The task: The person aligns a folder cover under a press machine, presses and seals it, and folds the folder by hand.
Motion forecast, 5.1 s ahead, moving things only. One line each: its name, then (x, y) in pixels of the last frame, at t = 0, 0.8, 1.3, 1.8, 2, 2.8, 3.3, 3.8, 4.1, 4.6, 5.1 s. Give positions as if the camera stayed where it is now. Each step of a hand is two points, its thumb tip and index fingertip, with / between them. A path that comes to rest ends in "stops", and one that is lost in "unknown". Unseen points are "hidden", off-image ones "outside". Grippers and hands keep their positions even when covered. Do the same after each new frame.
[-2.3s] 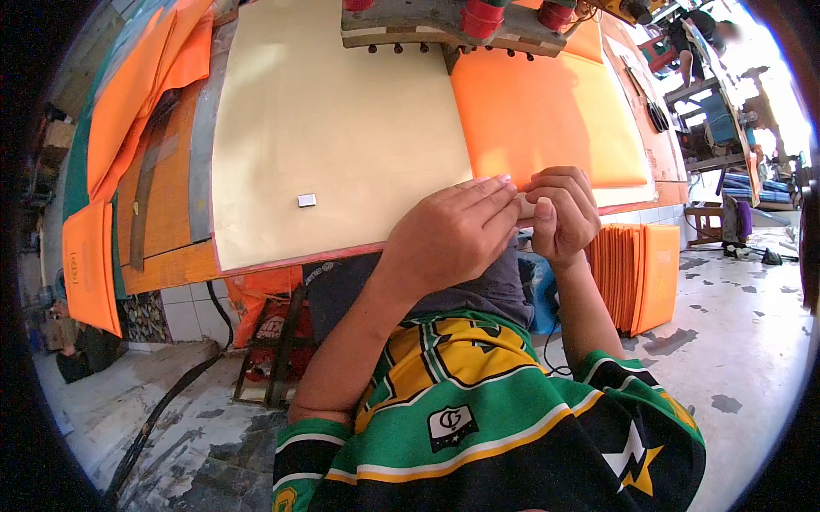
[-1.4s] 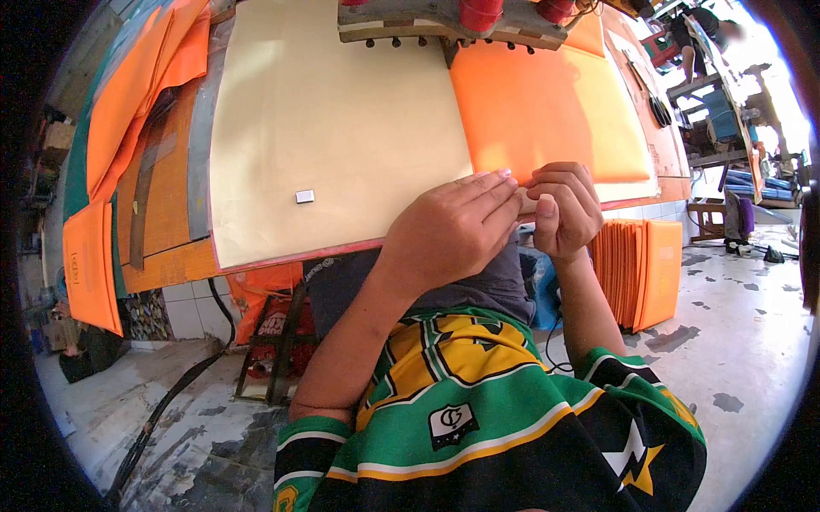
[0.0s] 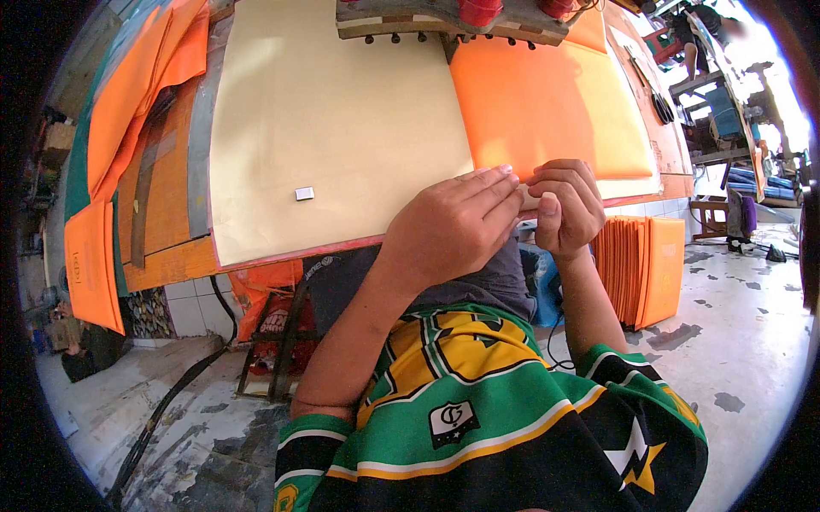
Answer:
orange folder cover: (546, 109) (546, 109) (546, 109) (546, 109) (547, 109) (548, 109) (548, 109) (546, 110) (547, 110) (558, 107) (575, 104)

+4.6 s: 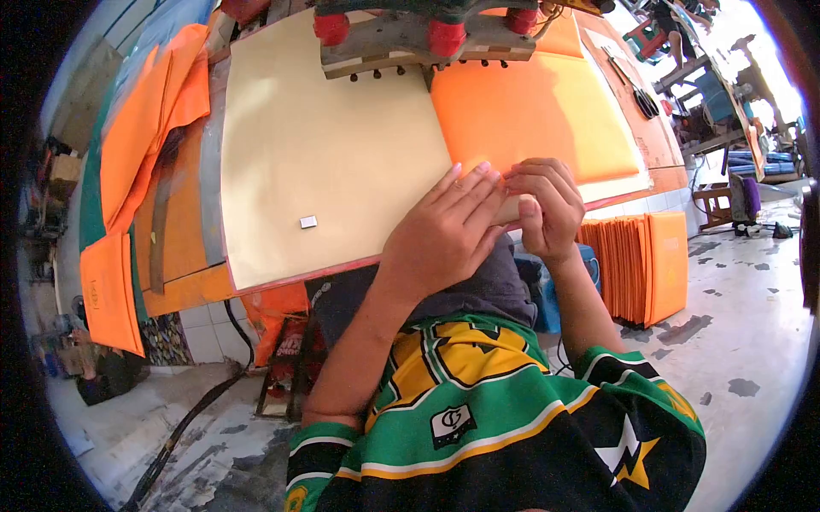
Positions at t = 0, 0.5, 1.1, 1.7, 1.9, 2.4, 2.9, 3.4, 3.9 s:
orange folder cover: (529, 120) (546, 115) stops
right hand: (515, 195)/(515, 184) (506, 183)/(508, 171) stops

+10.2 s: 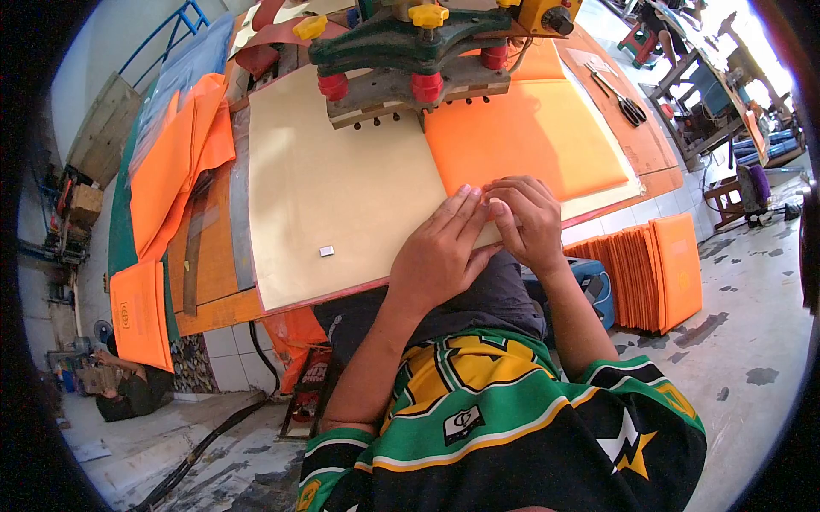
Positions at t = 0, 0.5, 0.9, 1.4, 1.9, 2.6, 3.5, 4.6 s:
right hand: (489, 202)/(493, 196) (489, 202)/(493, 198) (489, 202)/(494, 197) (489, 202)/(494, 196) (492, 200)/(493, 196) (491, 197)/(490, 194) (452, 152)/(440, 118) (445, 137)/(436, 109)

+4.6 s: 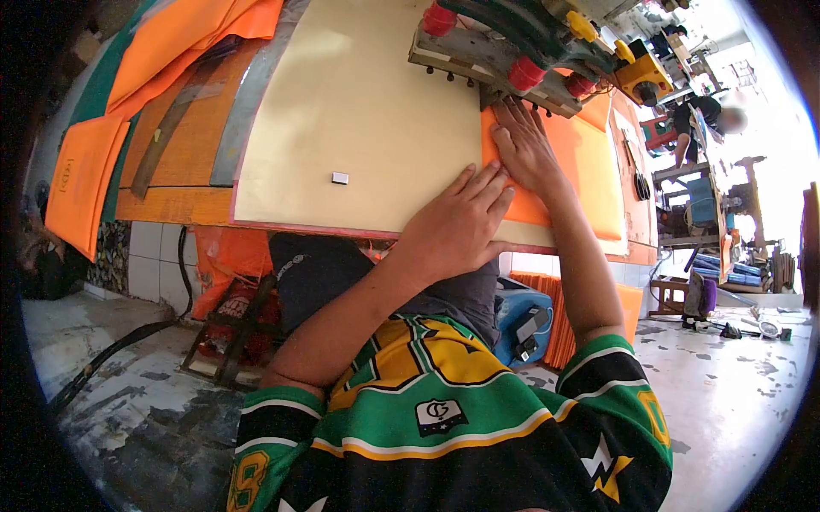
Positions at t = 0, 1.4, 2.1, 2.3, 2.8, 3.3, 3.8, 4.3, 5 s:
right hand: (497, 127)/(497, 97) (497, 126)/(495, 93) (499, 124)/(494, 96) (498, 127)/(494, 101) (499, 126)/(499, 94) (499, 128)/(500, 93) (498, 122)/(499, 86) (495, 121)/(494, 79) (492, 122)/(493, 80)

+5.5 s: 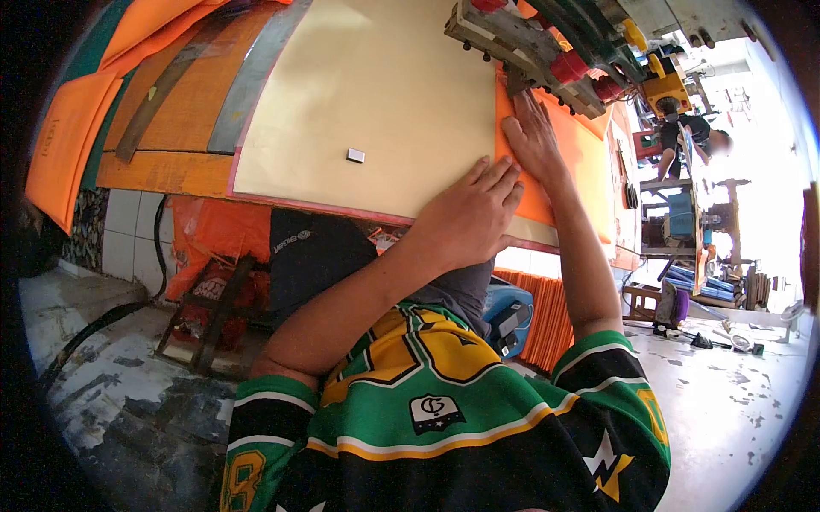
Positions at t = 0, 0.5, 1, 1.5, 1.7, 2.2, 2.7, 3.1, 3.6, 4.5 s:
right hand: (504, 118)/(512, 80) (505, 119)/(510, 84) (506, 118)/(508, 83) (508, 117)/(507, 90) (507, 116)/(506, 90) (507, 115)/(508, 97) stops

